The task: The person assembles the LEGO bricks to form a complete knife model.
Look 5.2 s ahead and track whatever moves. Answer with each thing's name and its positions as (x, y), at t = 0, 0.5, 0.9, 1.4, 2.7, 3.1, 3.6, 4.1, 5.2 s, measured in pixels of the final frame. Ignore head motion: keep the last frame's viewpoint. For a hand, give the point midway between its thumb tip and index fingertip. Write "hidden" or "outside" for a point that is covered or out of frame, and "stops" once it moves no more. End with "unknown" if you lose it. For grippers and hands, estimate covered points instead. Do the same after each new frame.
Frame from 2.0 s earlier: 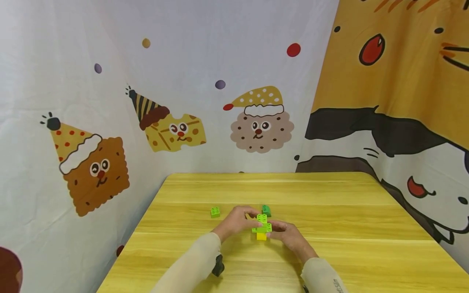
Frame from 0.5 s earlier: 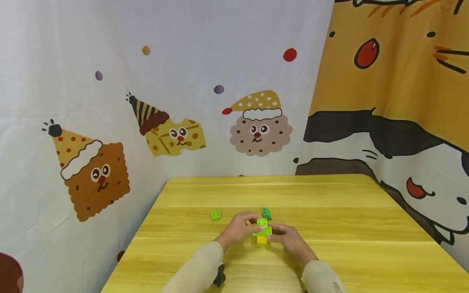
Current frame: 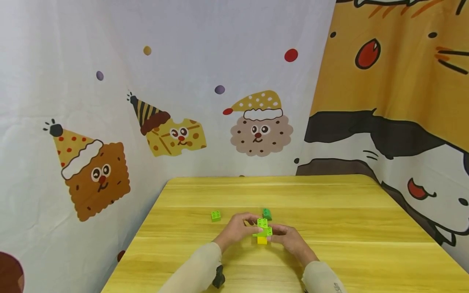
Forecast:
left hand: (264, 226) (265, 226) (265, 226) (264, 227) (250, 219) (240, 212) (228, 207) (216, 205) (216, 215)

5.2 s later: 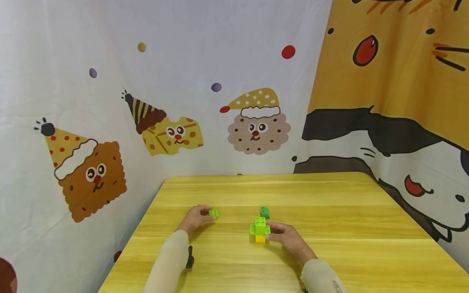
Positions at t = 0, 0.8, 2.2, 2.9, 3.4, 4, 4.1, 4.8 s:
lime green square brick: (214, 214) (213, 212) (228, 203) (239, 203) (247, 207) (258, 213) (258, 214) (260, 217)
left hand: (214, 214) (215, 215) (231, 205) (241, 205) (249, 209) (259, 216) (260, 216) (262, 220)

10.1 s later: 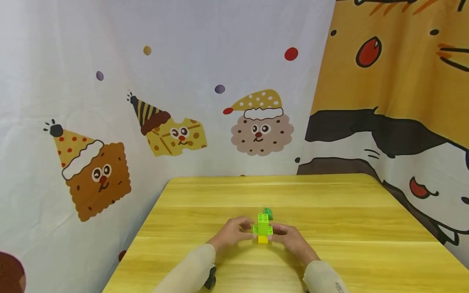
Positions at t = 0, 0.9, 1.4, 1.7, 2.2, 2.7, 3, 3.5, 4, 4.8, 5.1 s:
dark green sloped brick: (268, 213) (268, 213) (268, 213) (268, 213) (267, 211) (274, 211) (275, 209) (272, 202) (267, 205) (262, 212) (262, 212)
right hand: (269, 233) (275, 230) (279, 216) (274, 211) (269, 213) (275, 212) (276, 211) (274, 203) (269, 207) (263, 213) (262, 214)

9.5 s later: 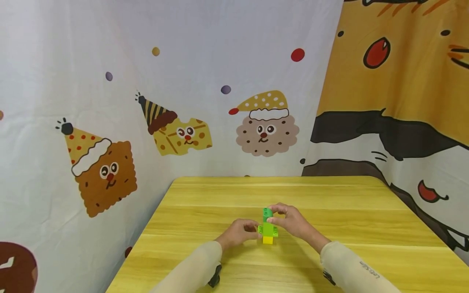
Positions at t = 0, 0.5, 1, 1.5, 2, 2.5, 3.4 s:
lime green square brick: (267, 225) (268, 225) (268, 225) (267, 226) (267, 221) (268, 217) (267, 214)
dark green sloped brick: (267, 214) (268, 214) (268, 214) (267, 215) (267, 210) (266, 206) (266, 205)
left hand: (263, 233) (263, 233) (263, 233) (263, 233) (264, 226) (263, 223) (264, 222)

